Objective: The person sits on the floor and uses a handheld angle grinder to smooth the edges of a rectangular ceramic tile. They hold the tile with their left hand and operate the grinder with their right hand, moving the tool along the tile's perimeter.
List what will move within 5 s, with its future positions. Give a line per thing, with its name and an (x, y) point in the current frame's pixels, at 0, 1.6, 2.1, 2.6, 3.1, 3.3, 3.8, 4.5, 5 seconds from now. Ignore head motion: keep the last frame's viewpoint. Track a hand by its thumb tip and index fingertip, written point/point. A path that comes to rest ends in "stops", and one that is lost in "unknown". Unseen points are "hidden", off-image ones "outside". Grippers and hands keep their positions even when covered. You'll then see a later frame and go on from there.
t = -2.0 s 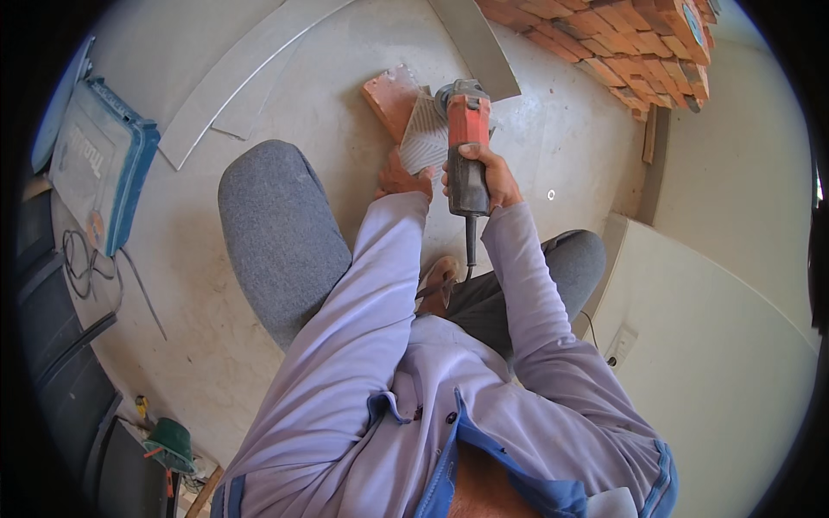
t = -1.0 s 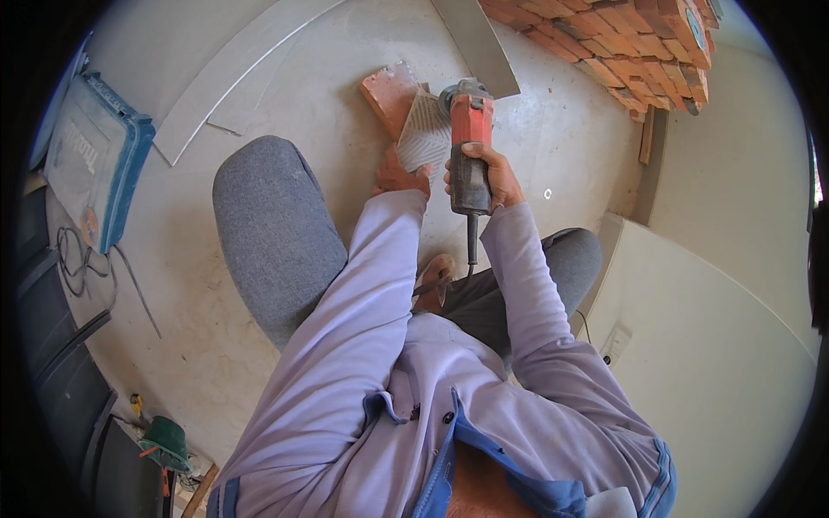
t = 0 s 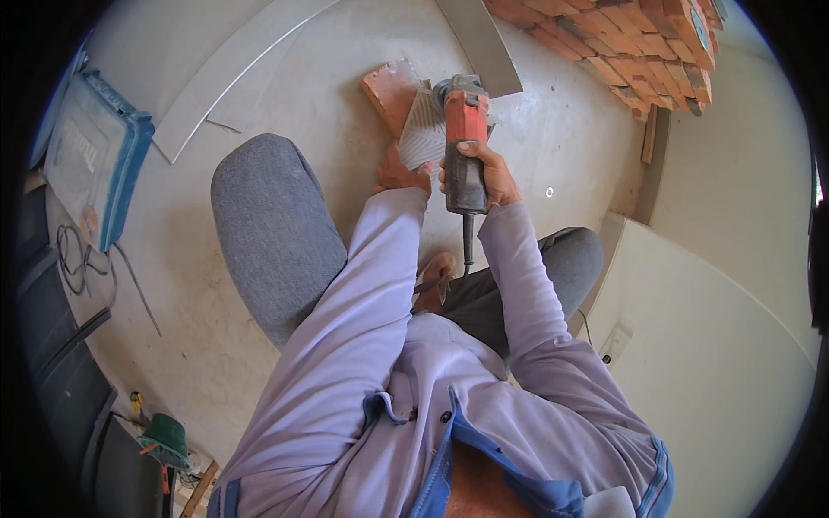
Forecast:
red and black angle grinder: (465, 140) (467, 139) (467, 141) (473, 141) (469, 141) (476, 142) (474, 142) (475, 145) (482, 150)
right hand: (464, 144)/(446, 157) (466, 146)/(448, 157) (465, 142)/(445, 158) (471, 145)/(454, 160) (468, 145)/(448, 159) (473, 145)/(455, 158) (471, 146)/(452, 161) (473, 151)/(455, 163) (479, 154)/(462, 162)

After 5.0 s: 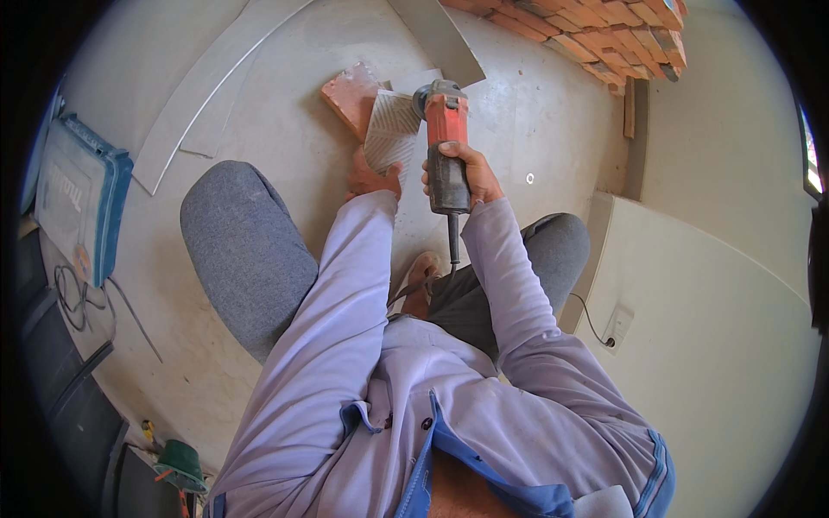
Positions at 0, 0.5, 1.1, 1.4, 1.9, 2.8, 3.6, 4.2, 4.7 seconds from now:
right hand: (444, 146)/(429, 157) (449, 144)/(432, 156) (427, 141)/(415, 151) (431, 144)/(419, 154) (431, 146)/(417, 155) (442, 146)/(425, 155) (448, 151)/(431, 161) (442, 148)/(425, 157) (440, 151)/(422, 160)

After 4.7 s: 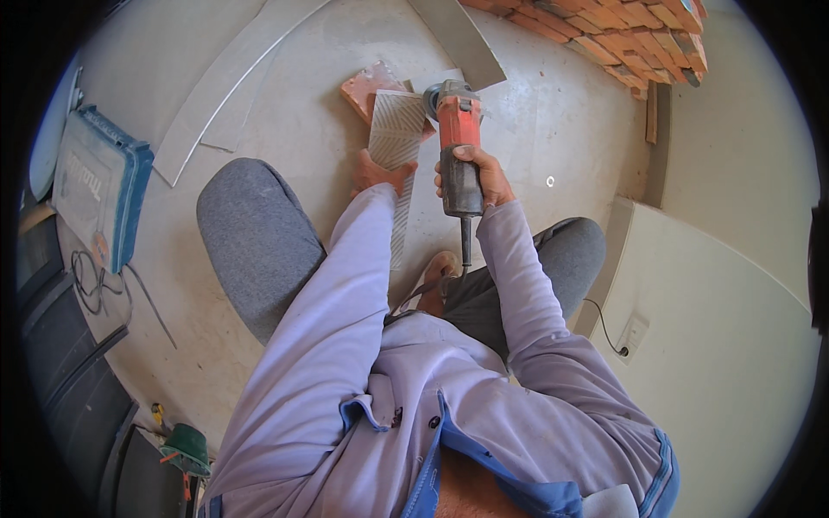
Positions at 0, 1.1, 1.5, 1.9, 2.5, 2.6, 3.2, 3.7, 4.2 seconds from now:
red and black angle grinder: (460, 144) (448, 142) (436, 137) (445, 143) (454, 142) (462, 143) stops
rectangular ceramic tile with ribbed back: (392, 157) (383, 172) (371, 171) (376, 175) (385, 168) (385, 167) (392, 161) stops
left hand: (414, 168)/(370, 156) (398, 165)/(353, 149) (379, 161)/(337, 141) (387, 164)/(350, 148) (405, 167)/(364, 151) (403, 166)/(362, 152) (409, 167)/(372, 156) stops
right hand: (459, 152)/(442, 160) (441, 150)/(429, 155) (428, 143)/(416, 145) (433, 145)/(420, 146) (448, 149)/(436, 152) (455, 148)/(442, 153) stops

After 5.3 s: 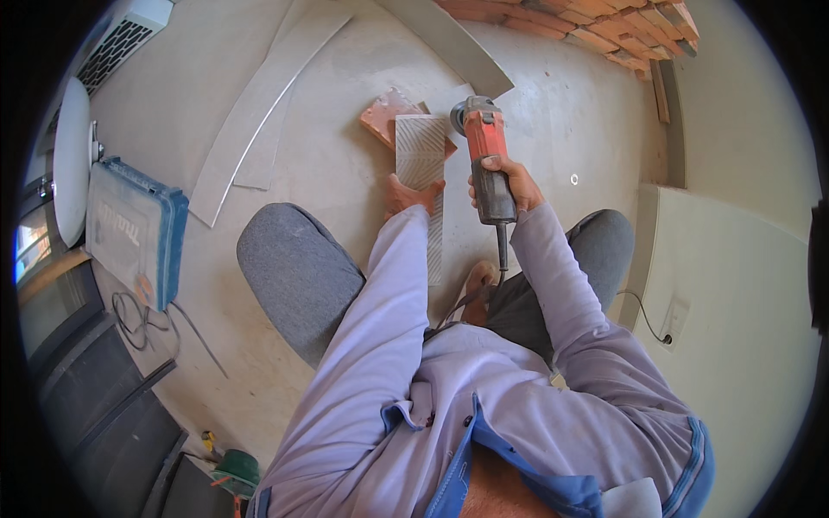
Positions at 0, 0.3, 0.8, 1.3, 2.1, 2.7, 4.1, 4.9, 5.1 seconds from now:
red and black angle grinder: (488, 157) (461, 153) (456, 153) (466, 156) (461, 155) (473, 158) (522, 118) (539, 118) (501, 132)
rectangular ceramic tile with ribbed back: (420, 181) (424, 179) (425, 179) (424, 179) (423, 180) (423, 180) (398, 155) (396, 167) (412, 189)
left hand: (441, 185)/(401, 179) (437, 188)/(398, 179) (442, 185)/(394, 178) (442, 185)/(399, 178) (440, 186)/(396, 177) (442, 186)/(399, 178) (398, 160)/(382, 139) (391, 150)/(370, 134) (409, 172)/(387, 161)
right hand: (486, 160)/(474, 173) (457, 161)/(450, 173) (451, 161)/(443, 170) (462, 163)/(454, 175) (457, 162)/(449, 172) (469, 167)/(461, 179) (525, 139)/(496, 141) (551, 144)/(516, 142) (505, 148)/(484, 155)

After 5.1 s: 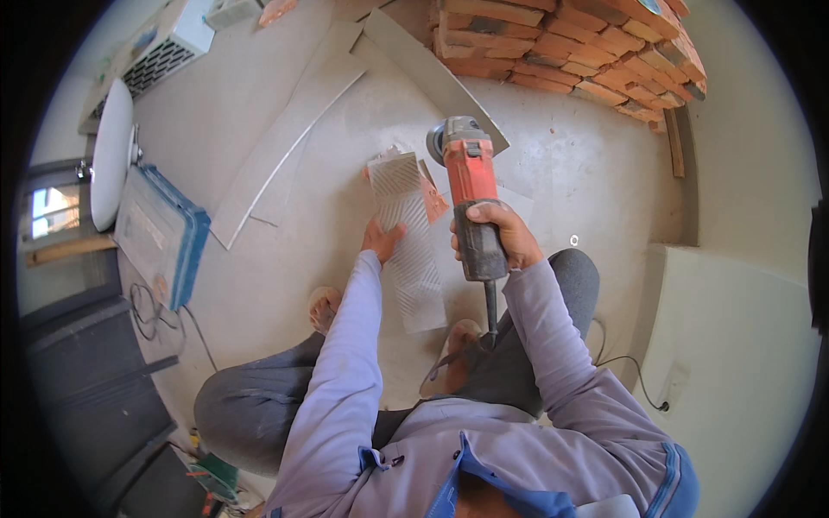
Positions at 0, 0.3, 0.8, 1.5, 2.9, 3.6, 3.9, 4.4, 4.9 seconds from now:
red and black angle grinder: (473, 194) (443, 199) (414, 197) (422, 199) (434, 205) (445, 207) (452, 206) (453, 205) (461, 202)
rectangular ceramic tile with ribbed back: (408, 242) (409, 243) (413, 226) stops
left hand: (404, 225)/(388, 212) (408, 229)/(380, 211) (434, 233)/(379, 216) stops
right hand: (472, 211)/(458, 216) (440, 211)/(434, 219) (409, 209)/(411, 215) (419, 206)/(417, 221) (432, 217)/(428, 228) (446, 218)/(438, 230) (451, 218)/(444, 229) (455, 213)/(446, 226) (462, 211)/(451, 221)

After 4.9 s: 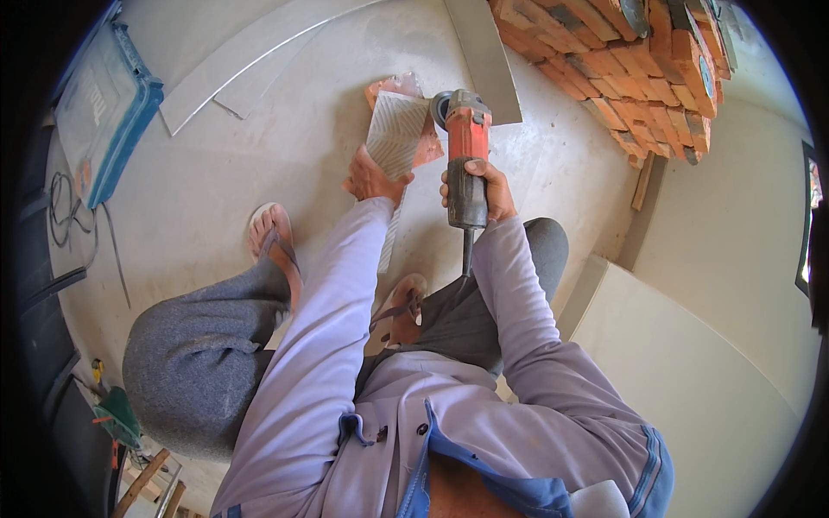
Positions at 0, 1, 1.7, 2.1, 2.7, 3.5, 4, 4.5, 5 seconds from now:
red and black angle grinder: (468, 155) (428, 142) (437, 148) (447, 153) (460, 152) (503, 156) (536, 154) (543, 165) (523, 160)
rectangular ceramic tile with ribbed back: (392, 166) (394, 164) (394, 166) (392, 167) (392, 166) (382, 173) (405, 162) (400, 128) (397, 112)
left hand: (408, 177)/(360, 146) (406, 176)/(363, 145) (408, 177)/(362, 147) (410, 177)/(361, 146) (409, 177)/(361, 146) (394, 170)/(374, 154) (385, 171)/(379, 177) (404, 142)/(389, 115) (406, 120)/(401, 102)
right hand: (468, 165)/(447, 171) (426, 152)/(411, 165) (436, 157)/(419, 166) (447, 163)/(430, 173) (460, 161)/(442, 169) (505, 170)/(478, 170) (536, 174)/(506, 163) (548, 198)/(512, 175) (517, 203)/(488, 171)

